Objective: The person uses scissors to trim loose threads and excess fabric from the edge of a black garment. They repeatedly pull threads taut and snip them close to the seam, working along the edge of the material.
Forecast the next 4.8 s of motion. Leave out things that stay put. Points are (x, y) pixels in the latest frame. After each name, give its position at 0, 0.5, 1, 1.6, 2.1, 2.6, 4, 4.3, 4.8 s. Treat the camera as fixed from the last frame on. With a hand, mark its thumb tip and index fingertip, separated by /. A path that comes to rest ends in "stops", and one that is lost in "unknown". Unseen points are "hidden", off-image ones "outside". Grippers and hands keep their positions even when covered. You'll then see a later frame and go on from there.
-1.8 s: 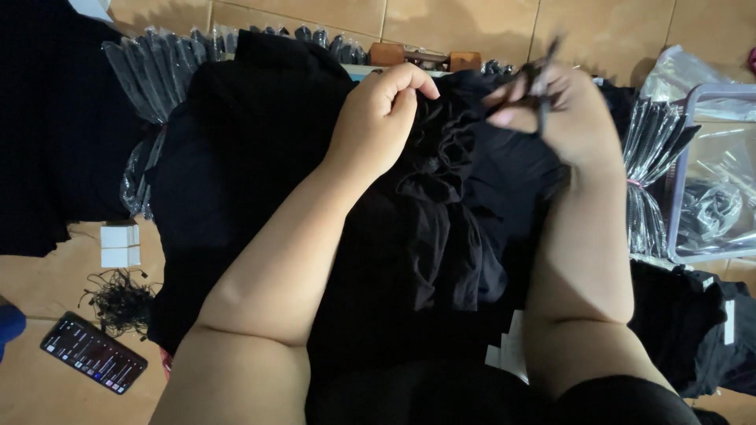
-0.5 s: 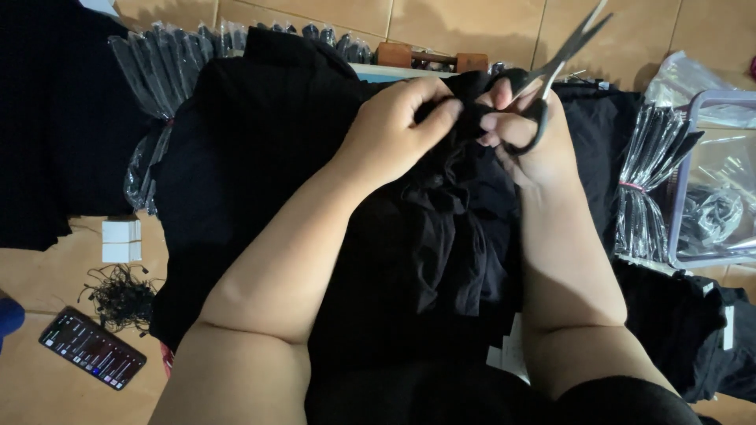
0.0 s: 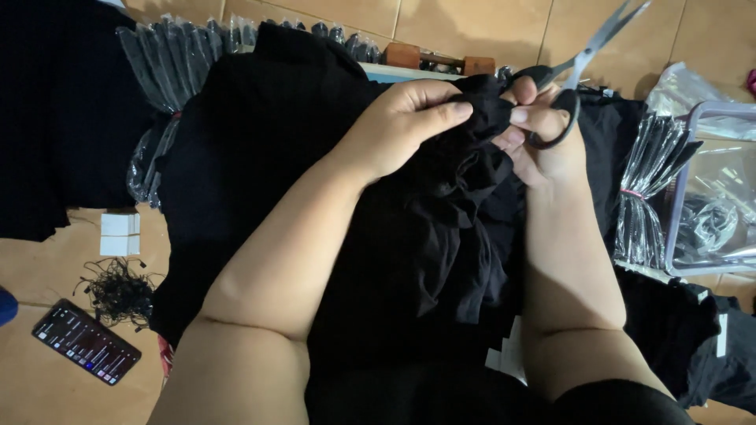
black-handled scissors: (579, 64) (534, 112) (499, 110) (503, 110) (501, 104) (502, 114) (572, 62) (555, 98) (575, 73)
left hand: (469, 109)/(466, 128) (449, 87)/(468, 92) (458, 88)/(468, 104) (455, 87)/(463, 105) (460, 94)/(467, 111) (447, 90)/(465, 89) (454, 100)/(474, 101) (478, 130)/(479, 121) (461, 127)/(471, 131)
right hand: (512, 114)/(524, 105) (507, 140)/(547, 139) (483, 145)/(531, 145) (485, 150)/(536, 146) (480, 133)/(542, 142) (488, 146)/(536, 143) (513, 87)/(526, 79) (481, 117)/(511, 110) (496, 103)/(523, 102)

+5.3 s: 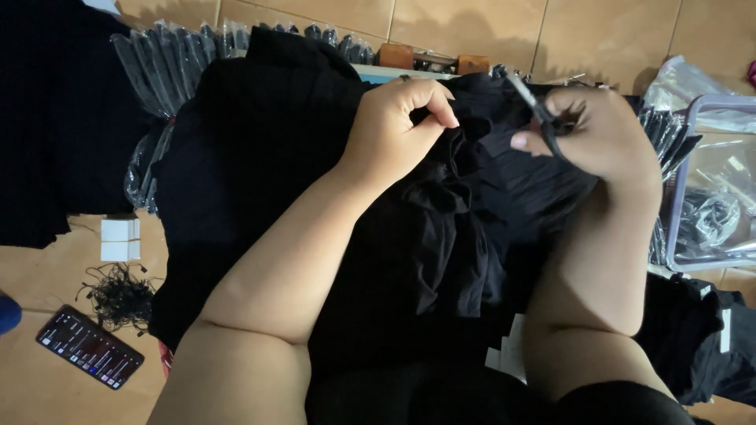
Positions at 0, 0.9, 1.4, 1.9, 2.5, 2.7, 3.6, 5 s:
black-handled scissors: (535, 106) (500, 133) (562, 60) (666, 43) (493, 99) (561, 71) (541, 69) (633, 68)
left hand: (442, 115)/(452, 122) (447, 125)/(455, 135) (458, 131)/(454, 146) (457, 126)/(456, 140) (441, 205)/(383, 123) (456, 202)/(437, 114) (449, 152)/(453, 59) (464, 152)/(459, 22)
right hand: (515, 142)/(538, 142) (492, 171)/(530, 162) (495, 103)/(504, 98) (593, 51)/(606, 51) (461, 138)/(479, 126) (485, 121)/(506, 103) (477, 95)/(495, 90) (550, 77)/(553, 87)

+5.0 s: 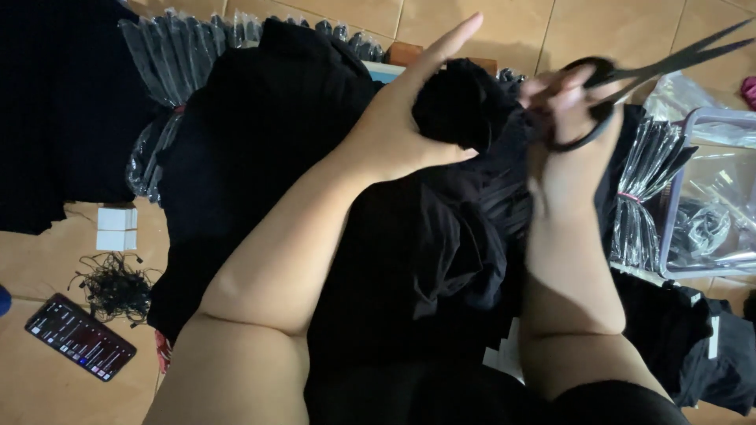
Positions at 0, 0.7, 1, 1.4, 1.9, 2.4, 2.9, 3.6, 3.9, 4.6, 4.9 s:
black-handled scissors: (644, 73) (680, 76) (674, 89) (635, 88) (576, 134) (674, 70) (536, 106) (616, 119) (588, 87) (504, 106) (517, 93)
left hand: (473, 150)/(477, 20) (470, 144)/(467, 29) (467, 141)/(462, 31) (465, 146)/(461, 36) (468, 133)/(459, 37) (463, 110)/(456, 44) (469, 118)/(450, 47) (492, 147)/(492, 125) (473, 111)/(468, 116) (470, 102)/(464, 103) (470, 103)/(464, 105)
right hand: (563, 78)/(563, 89) (631, 61)/(672, 74) (677, 76)/(629, 72) (575, 64)/(591, 90) (509, 127)/(546, 116) (612, 74)/(671, 39) (509, 96)/(515, 111) (531, 99)/(566, 116) (535, 95)/(559, 107) (487, 143)/(536, 145) (495, 123)/(517, 135)

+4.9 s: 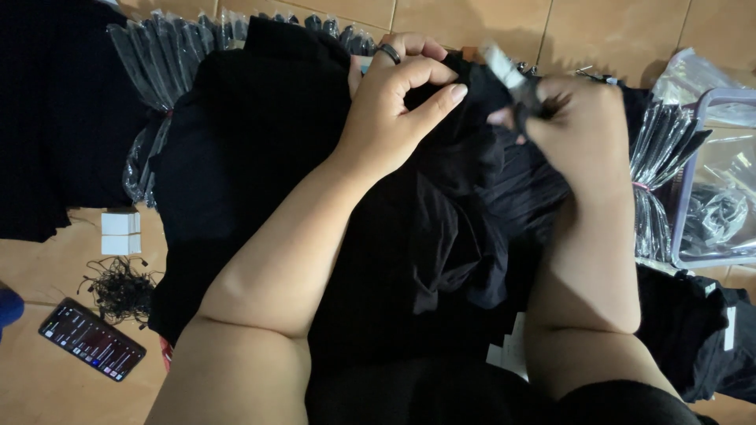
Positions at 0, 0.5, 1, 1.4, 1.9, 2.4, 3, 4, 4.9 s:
black-handled scissors: (513, 80) (530, 96) (582, 52) (474, 132) (473, 110) (473, 109) (525, 112) (541, 78) (613, 60)
left hand: (461, 93)/(455, 95) (456, 93)/(474, 81) (420, 123)/(405, 125) (449, 105)/(406, 127) (447, 109)/(416, 120) (455, 110)/(426, 120) (456, 109)/(424, 118) (454, 104)/(419, 117) (439, 139)/(457, 115)
right hand: (491, 113)/(514, 124) (474, 120)/(506, 94) (533, 61)/(546, 51) (463, 137)/(504, 139) (454, 126)/(501, 129) (456, 116)/(504, 128) (478, 121)/(508, 119) (504, 72)/(524, 81) (599, 51)/(579, 39)

